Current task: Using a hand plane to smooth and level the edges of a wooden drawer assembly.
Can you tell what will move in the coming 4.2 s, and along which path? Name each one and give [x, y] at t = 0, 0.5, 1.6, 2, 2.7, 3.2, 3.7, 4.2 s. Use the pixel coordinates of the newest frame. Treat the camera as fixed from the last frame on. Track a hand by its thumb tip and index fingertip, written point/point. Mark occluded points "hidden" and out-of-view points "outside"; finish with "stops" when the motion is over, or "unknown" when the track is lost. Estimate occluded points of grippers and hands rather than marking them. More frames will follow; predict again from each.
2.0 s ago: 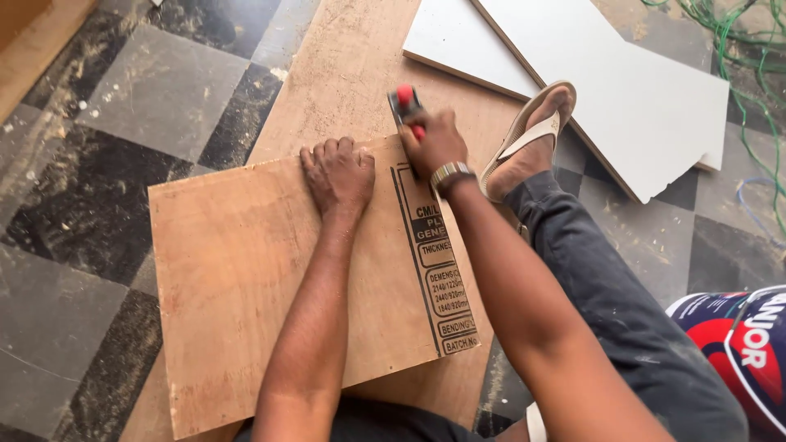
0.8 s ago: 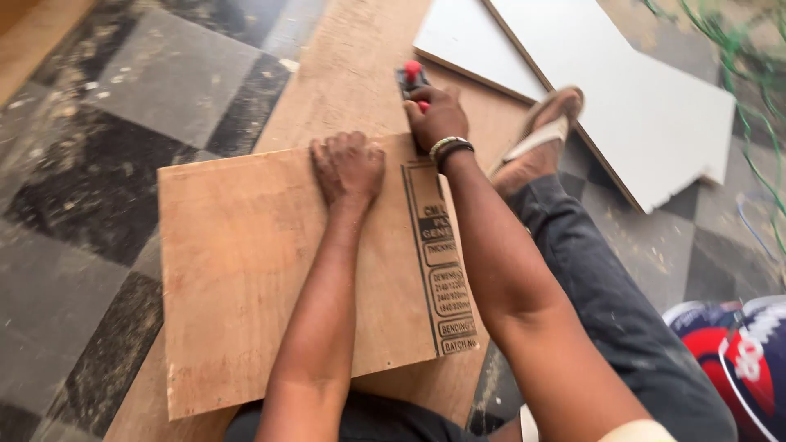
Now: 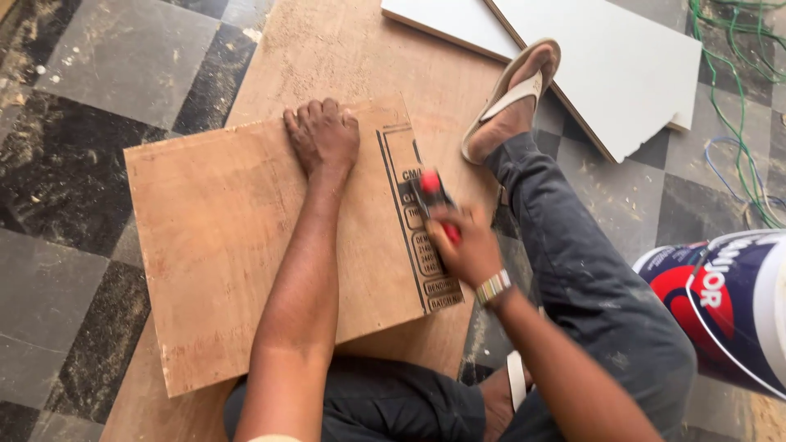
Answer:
hand plane with red knob and handle: [441, 216] [394, 93] [389, 76] [467, 322] [420, 144] [469, 311] [406, 116] [474, 300]
plywood drawer assembly: [290, 241] [292, 245] [285, 247] [275, 233] [283, 245] [278, 243] [296, 243] [285, 238]
right hand: [432, 229]/[435, 217] [382, 100]/[388, 94] [377, 83]/[383, 78] [456, 339]/[462, 322] [410, 152]/[414, 145] [459, 330]/[462, 313] [396, 122]/[401, 117] [465, 315]/[471, 299]

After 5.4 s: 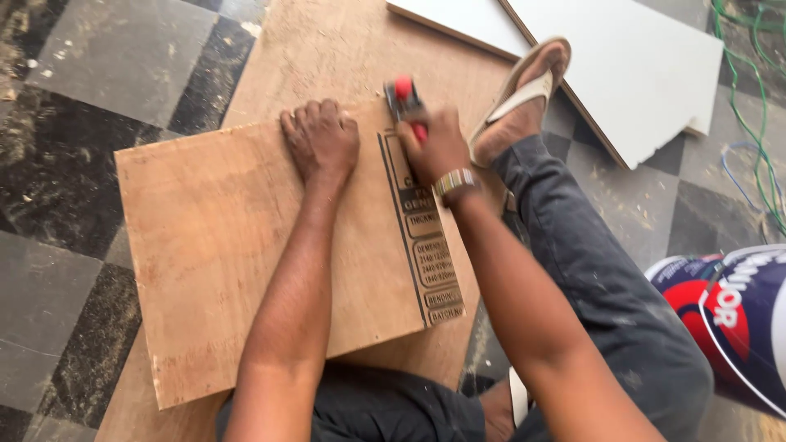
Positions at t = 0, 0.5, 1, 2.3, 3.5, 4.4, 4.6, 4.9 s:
hand plane with red knob and handle: [413, 120] [454, 251] [426, 179] [436, 177] [465, 302] [411, 102] [409, 101] [487, 241]
left hand: [344, 117]/[331, 110] [340, 110]/[328, 106] [339, 109]/[326, 101] [347, 119]/[334, 113] [343, 115]/[331, 107] [343, 115]/[329, 107] [339, 113]/[330, 111] [360, 126]/[316, 91]
right hand: [400, 129]/[407, 122] [447, 266]/[451, 247] [418, 193]/[422, 181] [424, 192]/[430, 181] [456, 317]/[462, 299] [397, 107]/[406, 102] [397, 105]/[405, 99] [481, 243]/[483, 230]

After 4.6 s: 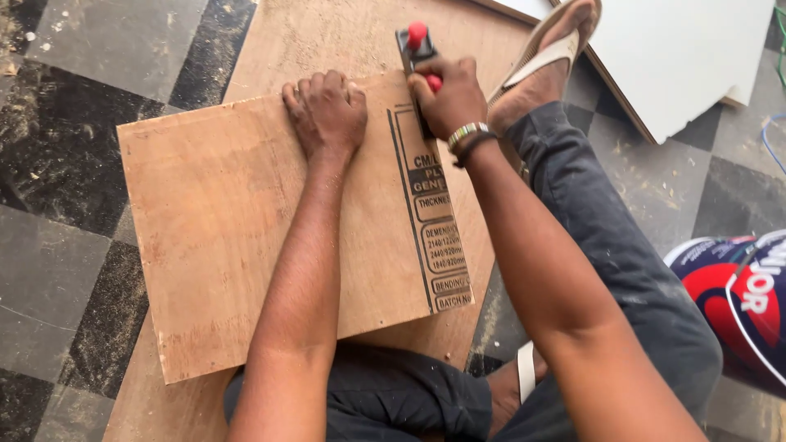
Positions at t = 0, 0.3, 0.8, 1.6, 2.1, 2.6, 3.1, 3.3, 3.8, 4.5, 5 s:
hand plane with red knob and handle: [425, 74] [507, 224] [538, 219] [483, 258] [483, 258] [483, 258] [483, 258] [476, 237] [569, 281] [601, 337] [500, 36]
plywood drawer assembly: [295, 223] [294, 217] [325, 220] [307, 197] [297, 208] [277, 198] [249, 177] [263, 178] [265, 167] stops
left hand: [351, 88]/[341, 86] [373, 102]/[326, 64] [470, 294]/[469, 237] [230, 355]/[190, 344] [190, 331]/[177, 343] [128, 330]/outside [409, 126]/[336, 71] [422, 134]/[357, 78] [415, 127]/[341, 56] [411, 27]/[372, 56] [401, 25]/[373, 55]
right hand: [412, 79]/[420, 71] [500, 226]/[502, 212] [528, 218]/[528, 208] [471, 311]/[474, 263] [445, 305]/[470, 256] [488, 176]/[519, 114] [477, 222]/[487, 208] [458, 239]/[479, 210] [566, 247]/[556, 224] [568, 260]/[565, 228] outside

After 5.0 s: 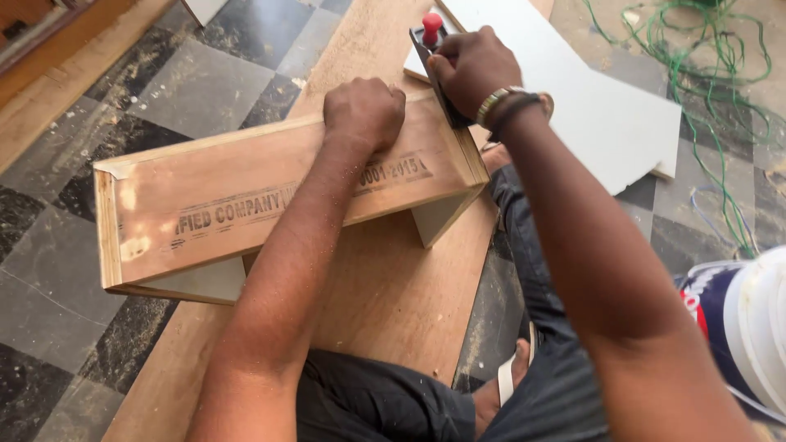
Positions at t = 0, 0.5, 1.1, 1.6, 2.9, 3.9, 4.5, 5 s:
hand plane with red knob and handle: [442, 66] [467, 131] [513, 212] [459, 99] [449, 74] [503, 197] [475, 140] [438, 61]
right hand: [433, 57]/[442, 53] [466, 140]/[472, 126] [510, 229]/[512, 211] [443, 93]/[446, 90] [430, 64]/[438, 58] [501, 215]/[502, 196] [472, 143]/[480, 134] [424, 39]/[429, 34]

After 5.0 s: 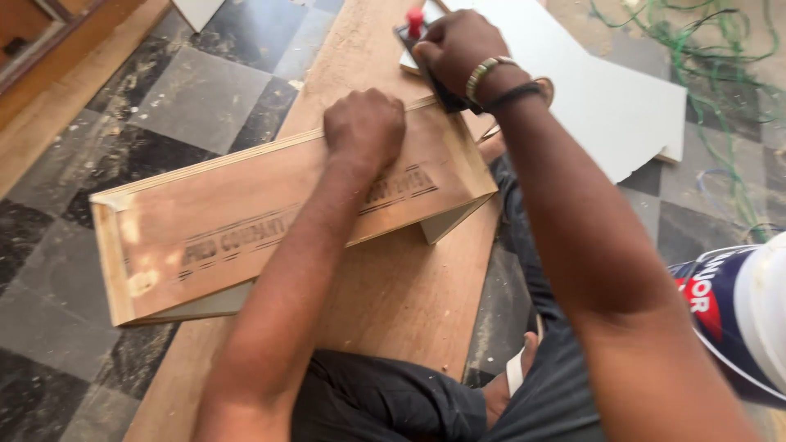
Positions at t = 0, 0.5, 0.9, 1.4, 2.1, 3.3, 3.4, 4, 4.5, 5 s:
hand plane with red knob and handle: [434, 61] [491, 168] [477, 152] [451, 95] [473, 136] [471, 141] [508, 197] [519, 222] [494, 176] [447, 54]
left hand: [390, 91]/[378, 113] [392, 98]/[377, 126] [393, 98]/[378, 121] [394, 96]/[380, 121] [393, 102]/[380, 121] [396, 102]/[379, 134] [394, 102]/[377, 135] [392, 104]/[376, 132] [399, 109]/[382, 135] [401, 107]/[384, 139]
right hand: [419, 40]/[425, 35] [492, 177]/[497, 171] [480, 162]/[484, 153] [447, 89]/[452, 83] [477, 138]/[480, 131] [472, 155]/[480, 150] [501, 213]/[498, 194] [512, 233]/[510, 211] [491, 190]/[491, 170] [448, 51]/[452, 43]

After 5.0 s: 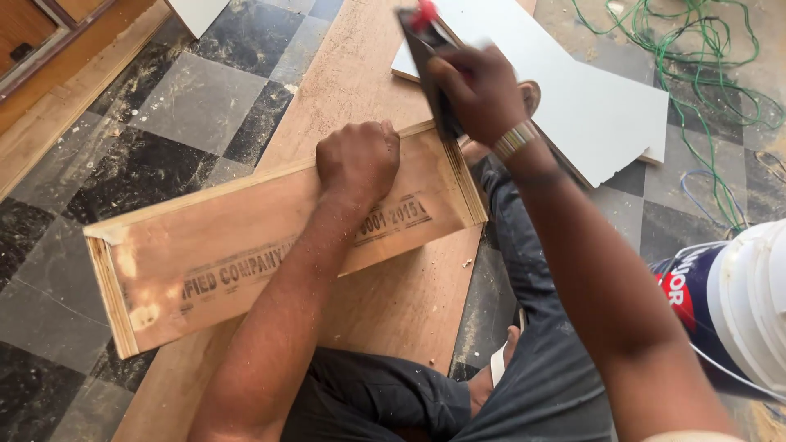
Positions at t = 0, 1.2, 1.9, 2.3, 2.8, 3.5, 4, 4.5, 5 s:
hand plane with red knob and handle: [435, 68] [498, 297] [471, 304] [482, 219] [536, 298] [499, 305] [496, 309] [497, 310] [511, 318]
plywood drawer assembly: [287, 236] [313, 234] [313, 234] [343, 201] [417, 190] [450, 173] stops
left hand: [390, 121]/[375, 151] [519, 313]/[518, 214] [211, 337]/[167, 336] [284, 329]/[273, 321] [326, 344]/[309, 303] [284, 238]/[275, 235] [275, 222]/[262, 226] [320, 218]/[306, 219] [246, 257]/[257, 259]
right hand: [435, 66]/[440, 56] [506, 293]/[496, 290] [481, 304]/[475, 296] [490, 217]/[489, 210] [553, 300]/[545, 291] [509, 305]/[501, 301] [507, 307]/[500, 304] [510, 307]/[503, 304] [526, 326]/[518, 309]

